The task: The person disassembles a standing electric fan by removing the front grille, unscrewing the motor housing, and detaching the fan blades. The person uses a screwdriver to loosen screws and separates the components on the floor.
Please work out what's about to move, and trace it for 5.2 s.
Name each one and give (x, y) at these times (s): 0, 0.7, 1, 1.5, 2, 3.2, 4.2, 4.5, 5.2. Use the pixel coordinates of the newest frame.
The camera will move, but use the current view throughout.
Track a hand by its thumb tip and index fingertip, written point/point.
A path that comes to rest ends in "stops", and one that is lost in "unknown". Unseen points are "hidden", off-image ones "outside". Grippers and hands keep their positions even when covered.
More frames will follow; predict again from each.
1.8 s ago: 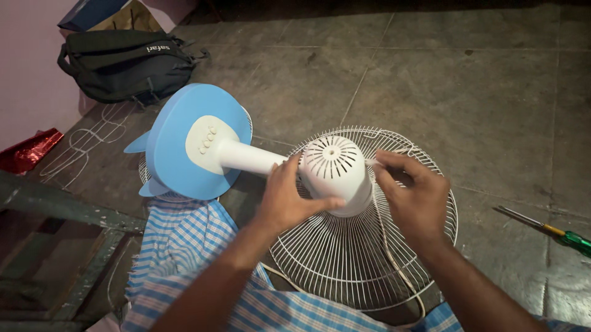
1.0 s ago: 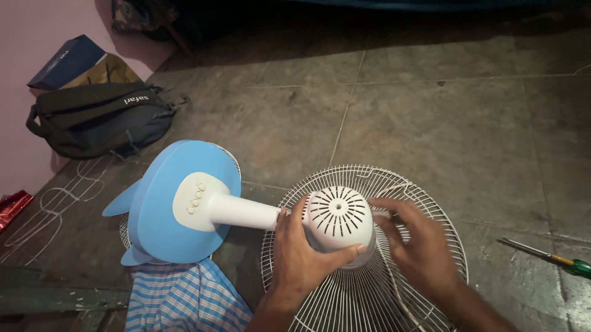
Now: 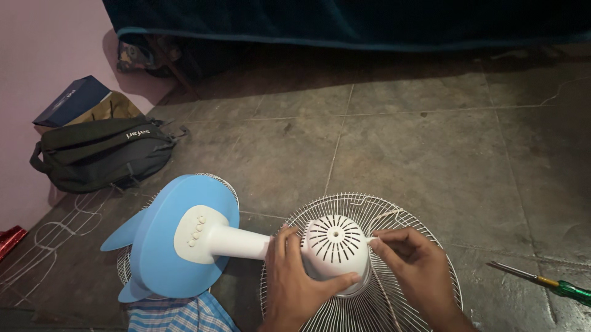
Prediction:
left hand: (353, 279)/(296, 229) (311, 283)/(312, 248) (313, 281)/(305, 249) (287, 267)/(299, 242) (313, 283)/(316, 219) (315, 271)/(309, 233) (309, 270)/(310, 227) (311, 279)/(310, 242) (318, 278)/(313, 213)
right hand: (377, 246)/(378, 239) (375, 246)/(375, 237) (377, 249)/(375, 238) (329, 289)/(351, 211) (331, 291)/(351, 214) (366, 249)/(366, 227) (373, 241)/(363, 227) (367, 240)/(361, 229) (382, 238)/(381, 220)

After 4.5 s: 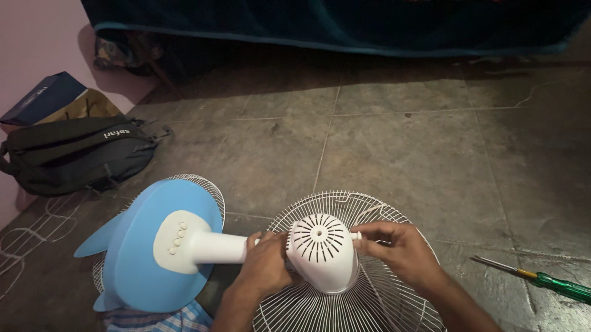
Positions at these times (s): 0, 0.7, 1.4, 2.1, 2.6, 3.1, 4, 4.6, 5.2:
white and blue fan body with rear grille: (305, 255) (304, 254) (306, 251) (305, 251) (305, 251) (306, 252) (312, 232) stops
left hand: (301, 286)/(299, 247) (308, 286)/(302, 218) (278, 286)/(279, 235) (270, 265)/(224, 240) (270, 277)/(259, 291) (264, 277)/(273, 287) (258, 268)/(271, 279) (234, 272)/(240, 296) (232, 271)/(241, 284)
right hand: (357, 244)/(351, 233) (372, 242)/(370, 224) (430, 283)/(450, 265) (413, 286)/(429, 312) (404, 309)/(433, 324) (411, 308)/(447, 314) (439, 271)/(458, 244) (472, 291)/(461, 230) (475, 267)/(476, 229)

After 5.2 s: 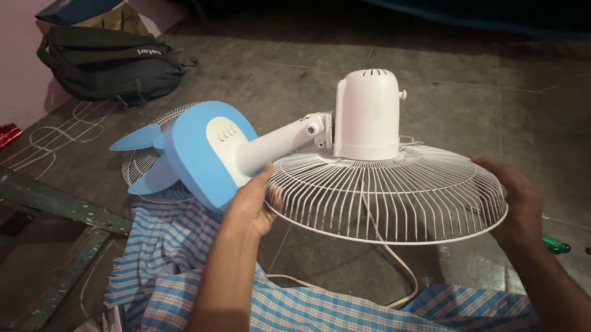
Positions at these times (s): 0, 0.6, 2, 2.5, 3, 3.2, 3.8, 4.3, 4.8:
white and blue fan body with rear grille: (342, 146) (351, 139) (377, 137) (382, 149) (375, 150) (375, 148) (382, 148) (383, 145) (383, 142)
left hand: (269, 163)/(274, 175) (239, 158)/(242, 173) (294, 147)/(288, 140) (293, 134)/(293, 123) (283, 138)/(283, 114) (273, 135)/(242, 115) (272, 122)/(254, 127) (270, 129)/(252, 141) (267, 106)/(255, 100)
right hand: (467, 192)/(477, 163) (480, 181)/(492, 168) (523, 141)/(529, 144) (519, 145)/(519, 158) (497, 146)/(501, 161) (497, 151)/(499, 165) (512, 156)/(503, 171) (513, 152)/(504, 166) (505, 158)/(498, 173)

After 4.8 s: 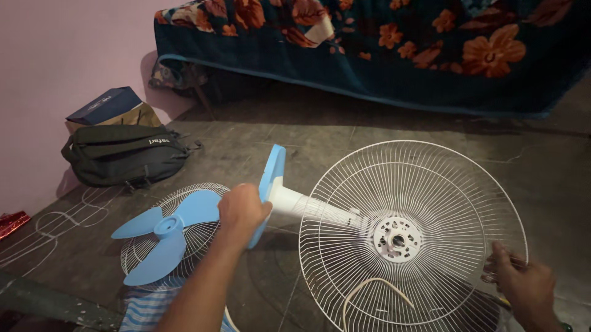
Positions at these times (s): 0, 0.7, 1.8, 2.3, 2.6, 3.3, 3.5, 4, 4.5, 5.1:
cream power cord: (349, 300) (349, 300) outside outside outside outside stops
left hand: (265, 207)/(254, 202) (312, 286)/(294, 283) (319, 305)/(317, 321) (257, 304)/(255, 301) (260, 297)/(250, 294) (236, 257)/(227, 266) (219, 246)/(191, 248) (206, 259)/(200, 273) (156, 281)/(177, 296) (158, 271)/(164, 276)
right hand: (495, 247)/(494, 261) (489, 236)/(492, 247) outside outside outside outside/(405, 331) outside/(404, 330) outside (236, 289)/(243, 264) (209, 260)/(222, 229)

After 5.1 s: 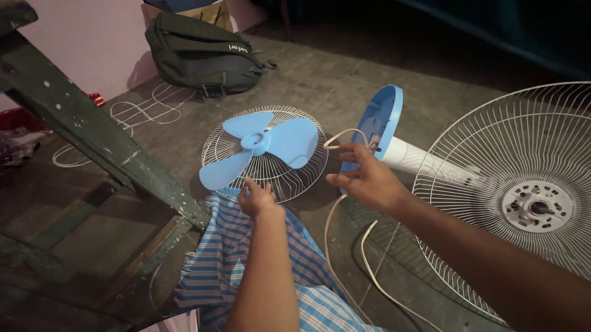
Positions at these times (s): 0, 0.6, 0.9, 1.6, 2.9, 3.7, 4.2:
blue three-blade fan propeller: (256, 142) (256, 142) (256, 142) (256, 142) (273, 133) (238, 41) (481, 127)
left hand: (246, 178)/(247, 184) (263, 163)/(249, 182) (270, 174)/(246, 189) (267, 188)/(250, 193) (260, 149)/(249, 152) (256, 78)/(233, 65) (498, 162)/(463, 121)
right hand: (329, 177)/(340, 148) (329, 186)/(343, 152) (320, 193)/(329, 156) (274, 178)/(273, 137) (260, 145)/(256, 129) (241, 89)/(223, 43) (467, 181)/(480, 121)

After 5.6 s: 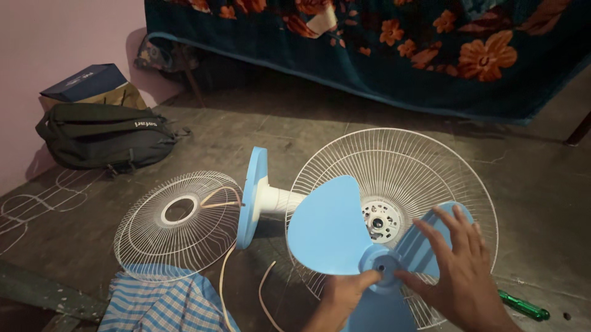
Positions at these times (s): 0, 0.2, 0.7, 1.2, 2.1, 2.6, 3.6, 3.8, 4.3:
blue three-blade fan propeller: (381, 267) (383, 237) (372, 229) (374, 228) (375, 224) (378, 227) (378, 217) (376, 219) (378, 222)
left hand: (380, 276)/(373, 254) (383, 242)/(370, 227) (368, 231)/(361, 218) (371, 228)/(364, 215) (374, 226)/(364, 213) (377, 228)/(369, 216) (372, 221)/(341, 221) (367, 225)/(327, 236) (367, 230)/(293, 231)
right hand: (398, 279)/(418, 222) (400, 243)/(448, 176) (408, 242)/(456, 198) (441, 226)/(482, 202) (439, 226)/(475, 203) (441, 227)/(478, 206) (377, 259)/(374, 215) (383, 250)/(398, 213) (389, 225)/(406, 228)

